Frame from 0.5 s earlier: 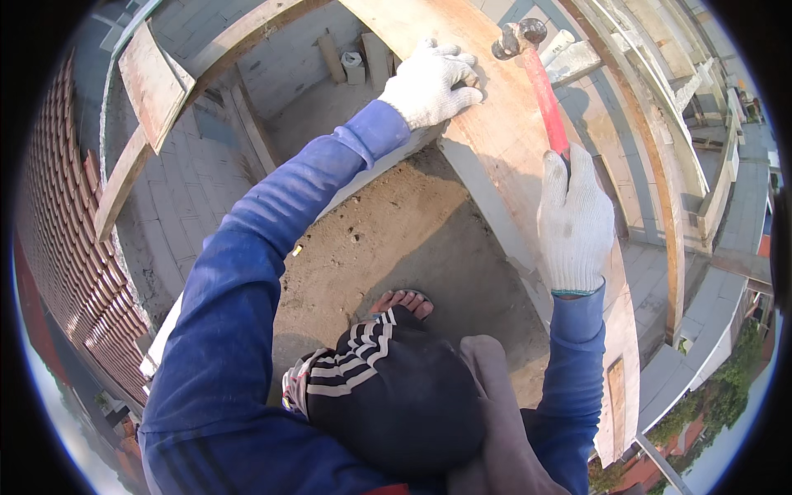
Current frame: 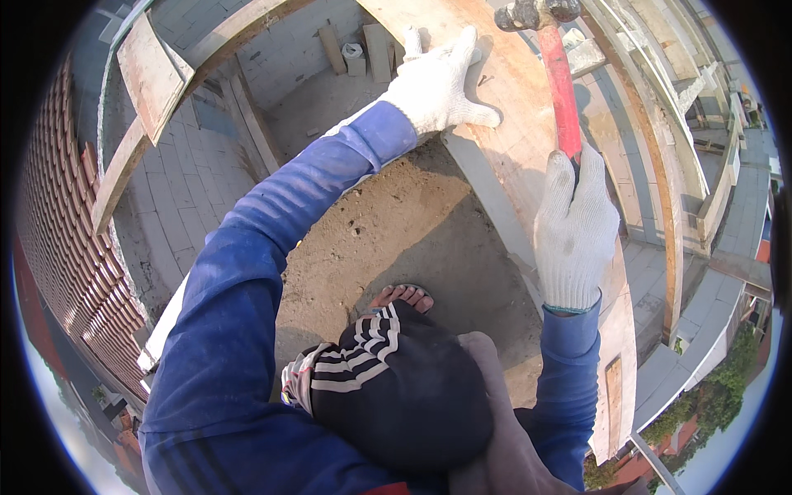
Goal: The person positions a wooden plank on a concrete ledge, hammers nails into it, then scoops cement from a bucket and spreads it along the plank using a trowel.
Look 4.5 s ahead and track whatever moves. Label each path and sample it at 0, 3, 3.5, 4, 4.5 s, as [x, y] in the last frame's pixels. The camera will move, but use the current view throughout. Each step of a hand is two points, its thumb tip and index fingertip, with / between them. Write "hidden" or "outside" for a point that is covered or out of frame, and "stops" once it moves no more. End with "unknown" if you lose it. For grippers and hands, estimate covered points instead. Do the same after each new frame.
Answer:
red-handled hammer: [561, 87] [510, 409] [510, 409] [505, 400] [495, 403]
left hand: [494, 117]/[471, 32] [635, 407]/[719, 400] [552, 311]/[582, 309] [546, 321]/[582, 305] [554, 300]/[584, 300]
right hand: [552, 164]/[565, 154] [575, 426]/[583, 416] [495, 380]/[497, 373] [492, 386]/[499, 385] [482, 395]/[487, 398]

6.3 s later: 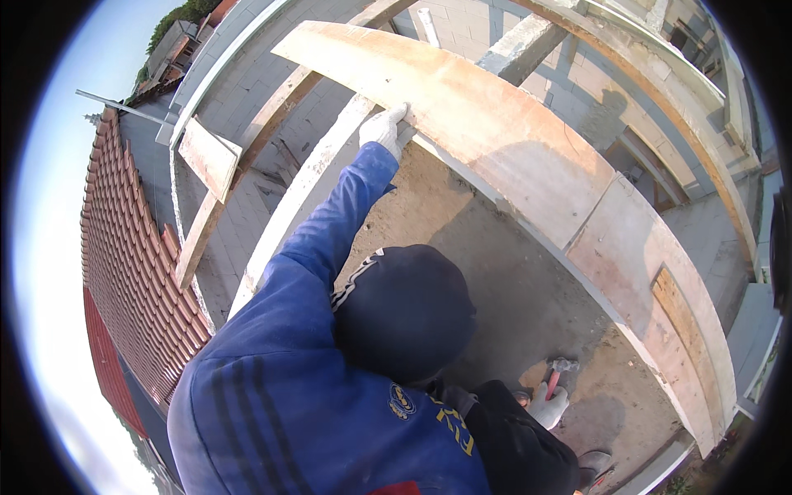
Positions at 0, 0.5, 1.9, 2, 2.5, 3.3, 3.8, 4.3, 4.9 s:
red-handled hammer: [552, 385] [555, 386] [570, 356] [571, 357] [560, 362] [543, 369] [552, 373] [555, 383] [526, 421]
green bucket of cement: hidden hidden [287, 401] [287, 401] [290, 403] hidden hidden [381, 267] [465, 245]
left hand: [400, 106]/[405, 104] [401, 108]/[406, 107] [336, 409]/[317, 403] [332, 416]/[309, 414] [330, 420]/[306, 406] [239, 347]/[246, 359] [215, 351]/[229, 364] [303, 227]/[318, 265] [407, 183]/[408, 235]
right hand: [543, 386]/[552, 391] [544, 390]/[556, 394] [564, 369]/[573, 366] [564, 367]/[574, 364] [567, 362]/[582, 360] [542, 375]/[548, 377] [551, 382]/[558, 379] [548, 389]/[560, 385] [517, 417]/[526, 424]

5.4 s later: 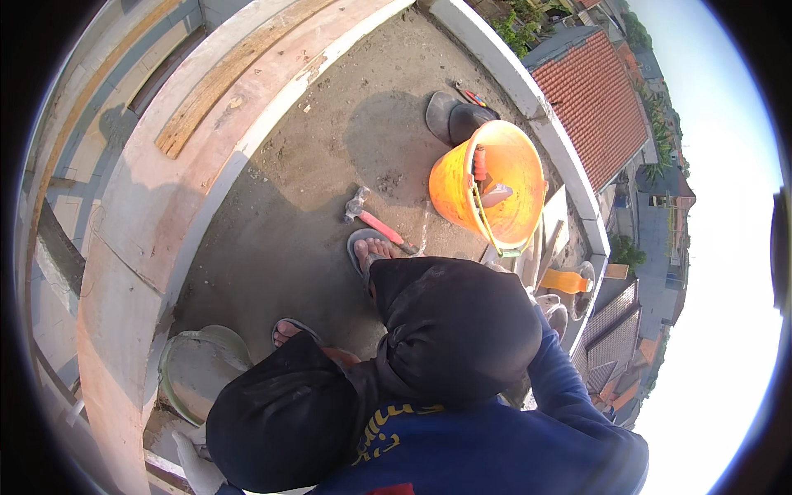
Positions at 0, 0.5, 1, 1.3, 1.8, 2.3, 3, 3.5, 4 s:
green bucket of cement: [205, 371] [205, 365] [217, 357] [218, 359] [241, 321] [404, 184] [499, 132] [462, 143] [461, 144]
orange bucket: [490, 184] [494, 184] [528, 197] [535, 212] [543, 208] stops
dark baseball cap: [458, 120] [458, 120] [458, 120] [458, 120] [458, 120] [610, 165] [538, 203] stops
red-handled pliers: [470, 95] [470, 95] [470, 95] [470, 95] [470, 95] [470, 95] [470, 95] [461, 100] [463, 117]
left hand: [169, 429]/[187, 415] [158, 404]/[179, 397] [147, 394]/[172, 396] [142, 398]/[169, 404] [149, 372]/[181, 387] [307, 150]/[319, 200] [515, 107]/[504, 138] [423, 116]/[405, 126] [397, 133]/[374, 138]
right hand: [492, 257]/[470, 264] [501, 234]/[495, 235] [540, 245]/[540, 245] [550, 254]/[547, 254] [493, 131]/[502, 101] [618, 174]/[621, 154] [528, 114]/[528, 105] [472, 117]/[475, 105] [464, 133]/[472, 131]

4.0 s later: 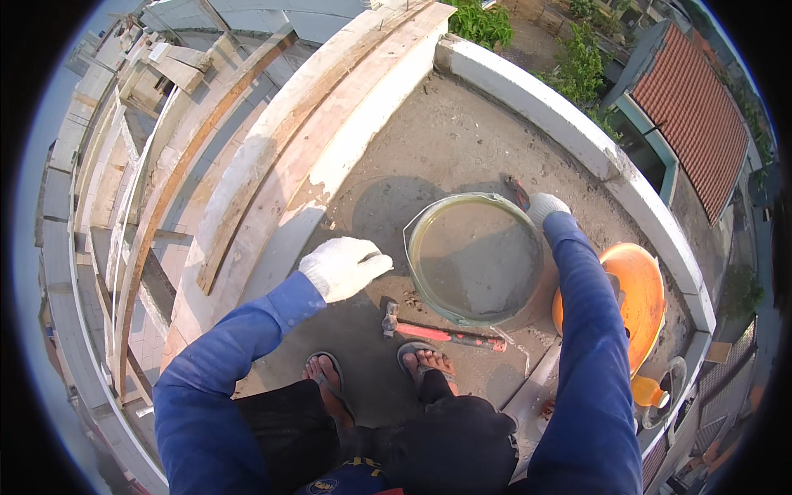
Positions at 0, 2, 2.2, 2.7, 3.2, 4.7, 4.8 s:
green bucket of cement: [475, 259] [499, 238] [498, 236] stops
red-handled pliers: [519, 193] [593, 330] stops
wooden-handled trowel: hidden hidden hidden outside outside [574, 292] [572, 291]
left hand: [384, 266]/[371, 267] [451, 194]/[444, 209] [452, 183]/[441, 197] [453, 163]/[453, 169] [401, 152]/[402, 171] [466, 359]/[465, 346] [459, 341]/[457, 330]
right hand: [520, 216]/[533, 207] [478, 397]/[490, 388] [477, 413]/[491, 404] outside outside [536, 316]/[534, 311] [538, 317]/[536, 313]

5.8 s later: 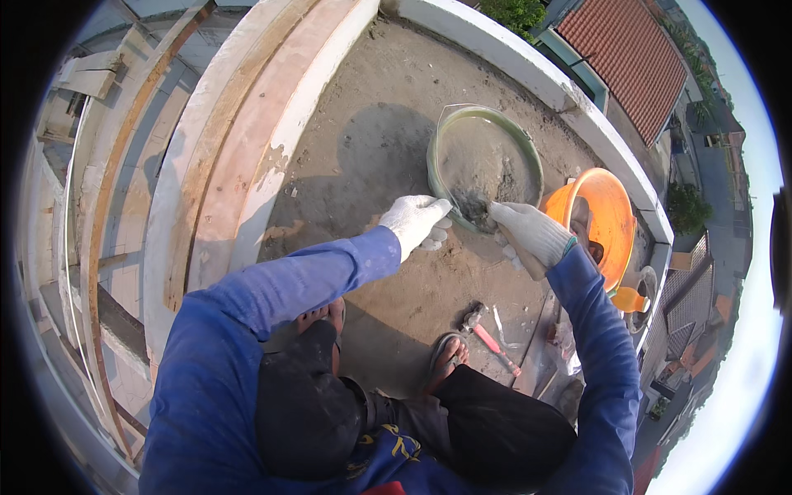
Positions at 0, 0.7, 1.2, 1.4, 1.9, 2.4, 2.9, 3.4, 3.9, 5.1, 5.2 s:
wooden-handled trowel: [483, 213] [513, 174] [595, 164] [557, 188] [520, 277] [479, 201] [494, 212] [412, 137] [482, 58] [489, 198] [484, 192]
left hand: [444, 207]/[445, 212] [276, 98]/[266, 72] [288, 105]/[262, 73] [277, 107]/[253, 75] [274, 108]/[252, 77] [280, 70]/[255, 39] unknown
right hand: [492, 208]/[492, 229] [526, 217]/[538, 220] [548, 225]/[559, 224] [522, 248]/[534, 240] [501, 324]/[515, 315] [494, 206]/[488, 228] [494, 244]/[478, 257] [414, 177]/[392, 188] [398, 72]/[415, 81] [488, 222]/[488, 243] [484, 222]/[481, 244]

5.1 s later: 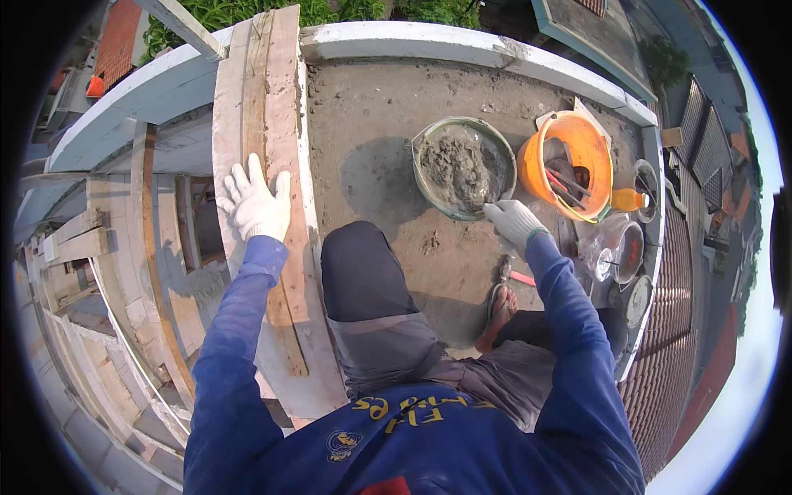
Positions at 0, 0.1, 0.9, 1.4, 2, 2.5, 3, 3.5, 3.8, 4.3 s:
wooden-handled trowel: [479, 192] [474, 190] [479, 195] [466, 168] [384, 33] [395, 96] [416, 94] [488, 180] [480, 189] [420, 57]
right hand: [487, 205]/[494, 216] [484, 207]/[489, 221] [486, 216]/[481, 231] [466, 192]/[459, 209] [349, 57]/[360, 62] [379, 135]/[378, 137] [422, 133]/[413, 143] [495, 202]/[492, 218] [496, 219]/[486, 234] [416, 88]/[404, 96]

